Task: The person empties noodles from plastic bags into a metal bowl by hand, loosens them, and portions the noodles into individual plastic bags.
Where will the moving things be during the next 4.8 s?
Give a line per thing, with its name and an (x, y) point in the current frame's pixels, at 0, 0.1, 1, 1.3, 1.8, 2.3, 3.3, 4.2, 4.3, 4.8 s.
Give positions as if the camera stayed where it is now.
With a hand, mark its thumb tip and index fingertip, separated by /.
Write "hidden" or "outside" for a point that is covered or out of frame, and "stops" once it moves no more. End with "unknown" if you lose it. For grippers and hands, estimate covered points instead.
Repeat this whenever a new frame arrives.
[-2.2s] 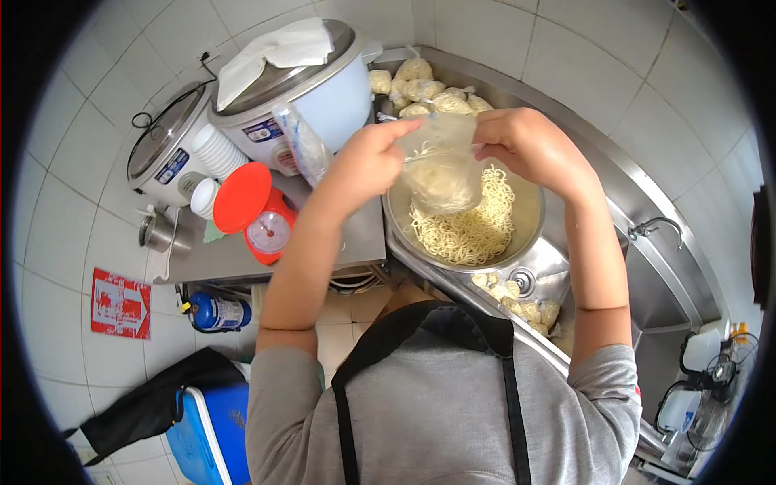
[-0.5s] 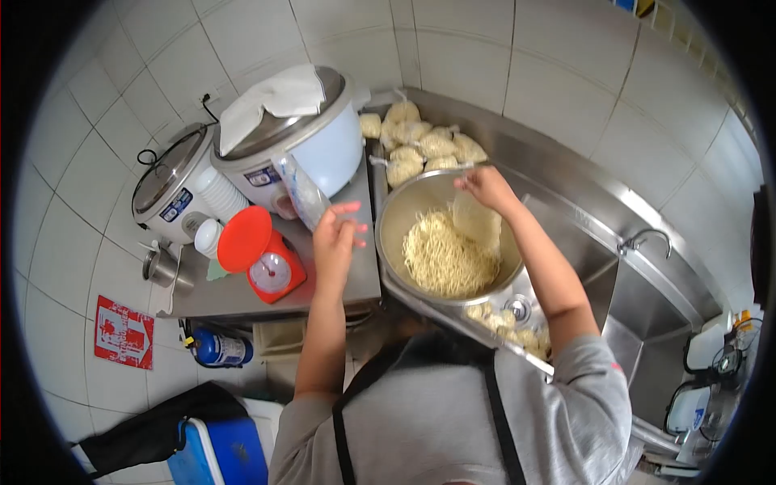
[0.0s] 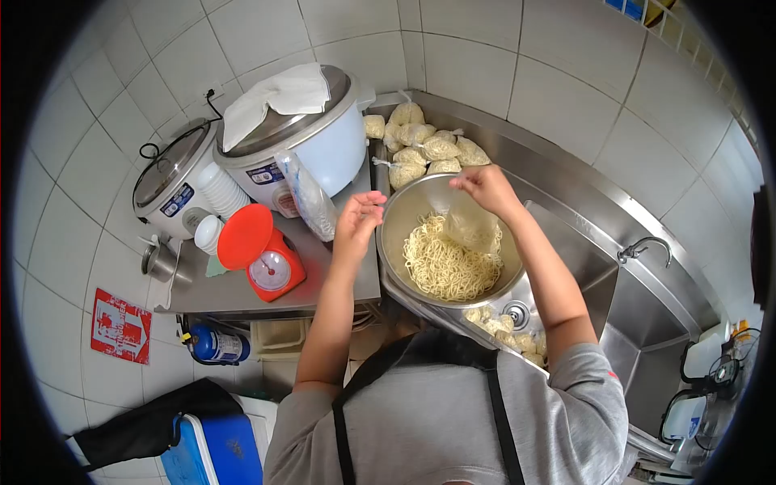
clear plastic bag of noodles: (472, 223) (471, 226) (459, 262) (452, 264) (454, 236) (456, 245) (464, 263) (501, 226) (508, 227) (453, 248)
left hand: (376, 206)/(379, 191) (384, 210)/(387, 192) (471, 228)/(474, 218) (465, 226)/(467, 210) (447, 204)/(461, 200) (438, 194)/(450, 203) (525, 253)/(528, 239) (502, 224)/(505, 212) (493, 220)/(498, 207) (470, 235)/(478, 224)
right hand: (451, 182)/(458, 182) (449, 179)/(457, 179) (424, 227)/(444, 224) (434, 211)/(445, 219) (454, 245)/(488, 201) (438, 263)/(458, 243) (457, 265)/(465, 252) (477, 249)/(485, 242) (473, 252)/(476, 244) (480, 242)/(478, 223)

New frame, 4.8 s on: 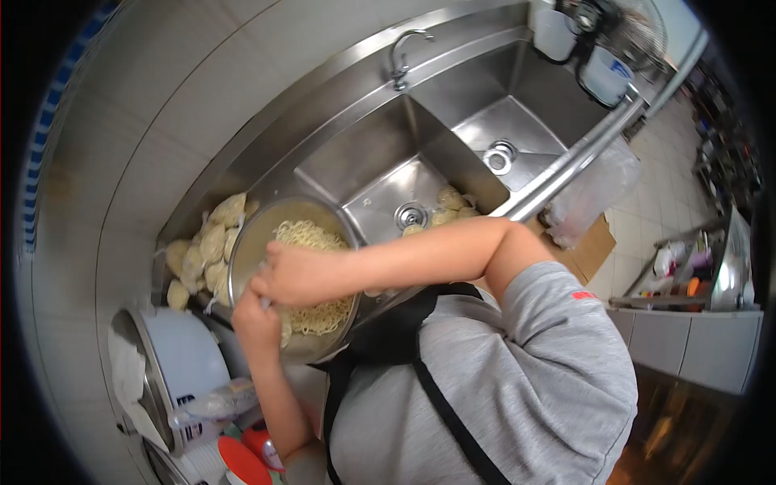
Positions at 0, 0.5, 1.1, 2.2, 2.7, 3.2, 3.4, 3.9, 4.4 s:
clear plastic bag of noodles: (278, 323) (221, 389) (232, 417) outside outside outside (220, 438) (154, 291) (161, 268)
left hand: (271, 298)/(263, 282) (220, 293)/(224, 290) (257, 334)/(250, 337) (267, 440)/(259, 444) (267, 474)/(262, 479) (239, 411)/(240, 417) (241, 366)/(230, 358) (276, 399)/(272, 390) (353, 342)/(359, 335)
right hand: (279, 292)/(260, 285) (236, 287)/(232, 283) (269, 332)/(285, 328) (273, 452)/(257, 443) (263, 480)/(259, 475) (224, 424)/(224, 421) (201, 359)/(201, 356) (176, 260)/(176, 258) (412, 199)/(414, 197)

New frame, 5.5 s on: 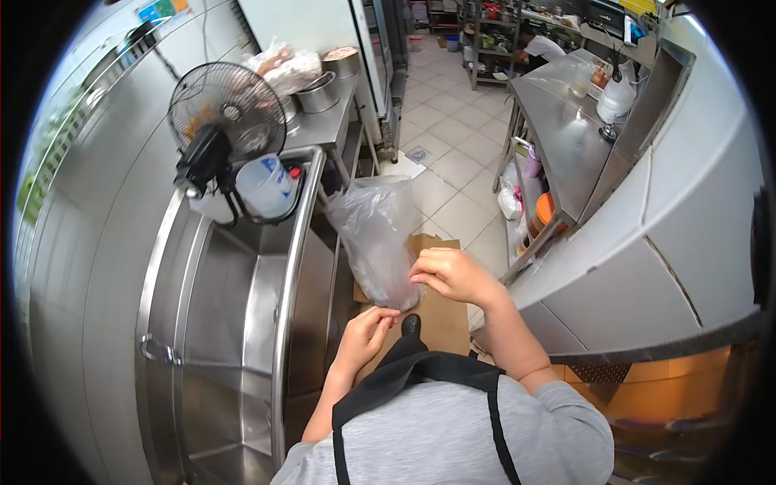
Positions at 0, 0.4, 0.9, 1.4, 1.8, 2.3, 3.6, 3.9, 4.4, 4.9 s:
left hand: (389, 318)/(396, 314) (400, 166)/(407, 166) (467, 91)/(471, 92) (440, 64)/(442, 66) (496, 47)/(498, 50) (556, 10)/(558, 12) outside (595, 2)/(601, 3) (565, 14)/(563, 12) outside
right hand: (416, 279)/(420, 274) (492, 151)/(495, 154) (534, 88)/(536, 90) (510, 49)/(512, 51) (528, 55)/(529, 56) (557, 45)/(558, 46) (576, 40)/(577, 39) (583, 26)/(587, 31) outside outside

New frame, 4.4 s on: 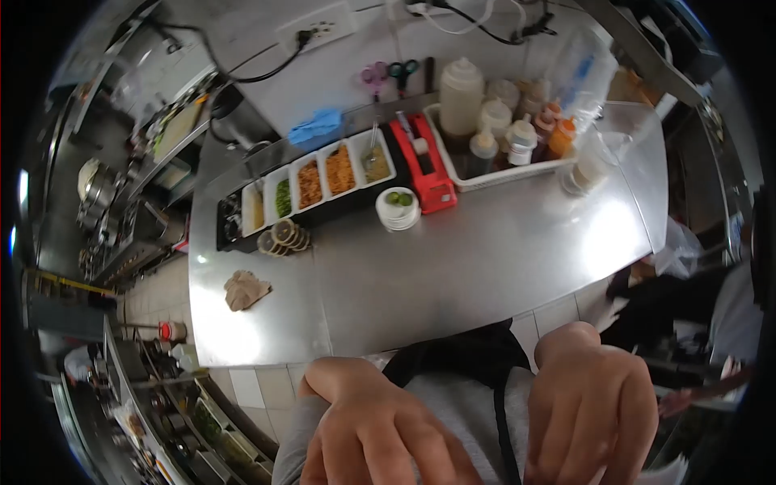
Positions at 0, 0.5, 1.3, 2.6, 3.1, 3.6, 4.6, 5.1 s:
left hand: (341, 456)/(370, 470) outside unknown

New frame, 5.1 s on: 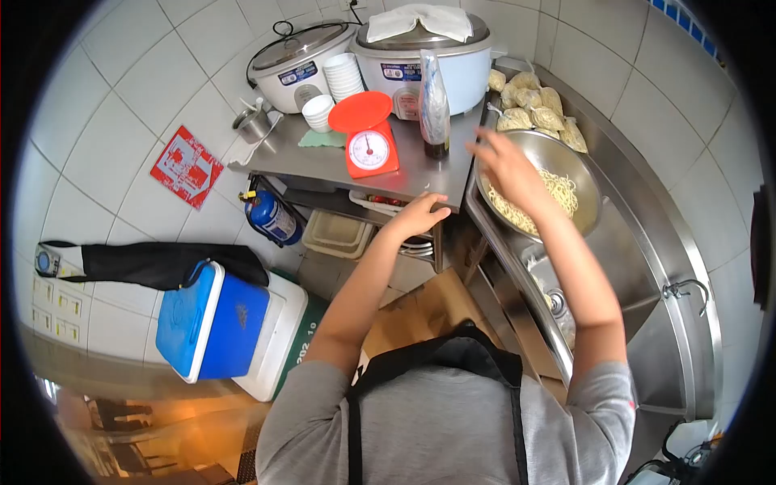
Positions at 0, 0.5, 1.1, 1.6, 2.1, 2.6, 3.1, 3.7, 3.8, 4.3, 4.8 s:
empty clear plastic bag: hidden hidden hidden hidden hidden (419, 74) (433, 22) (615, 87) (623, 125) (689, 218) (652, 164)
left hand: (447, 212)/(445, 200) (432, 169)/(426, 156) (449, 133)/(421, 112) (448, 136)/(421, 112) (448, 132)/(425, 115) (436, 127)/(427, 116) (434, 131)/(410, 115) (356, 24)/(358, 26) (344, 12)/(344, 14) (356, 14)/(358, 14) (349, 16)/(353, 19)
right hand: (487, 168)/(473, 143) (432, 62)/(426, 56) (429, 63)/(421, 59) (422, 58)/(413, 56) (423, 73)/(415, 67) (419, 52)/(415, 48) outside (663, 41)/(664, 39) (681, 83)/(684, 82) (724, 192)/(736, 197) (711, 124)/(722, 128)

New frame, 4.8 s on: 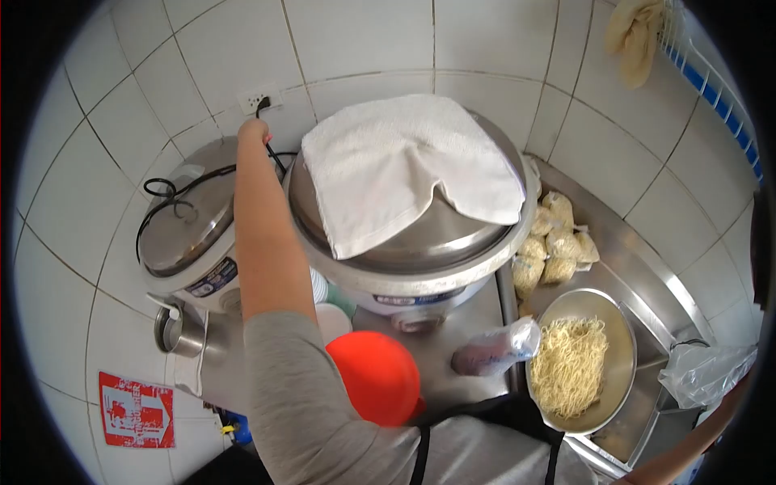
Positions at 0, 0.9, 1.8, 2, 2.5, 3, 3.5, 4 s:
empty clear plastic bag: (706, 373) (674, 392) (596, 348) (602, 373) (594, 343) (589, 336) (604, 332) (603, 331)
black power plug with cord: (264, 103) (221, 245) hidden hidden hidden hidden hidden hidden
handful of yellow noodles: hidden hidden hidden hidden hidden (623, 334) (677, 320) (584, 360)
left hand: (259, 126)/(265, 130) (206, 255)/(225, 244) (589, 369)/(593, 351) (599, 364)/(597, 352) (581, 360)/(591, 349) (569, 355)/(575, 339) (584, 356)/(593, 328) (583, 353)/(595, 325)

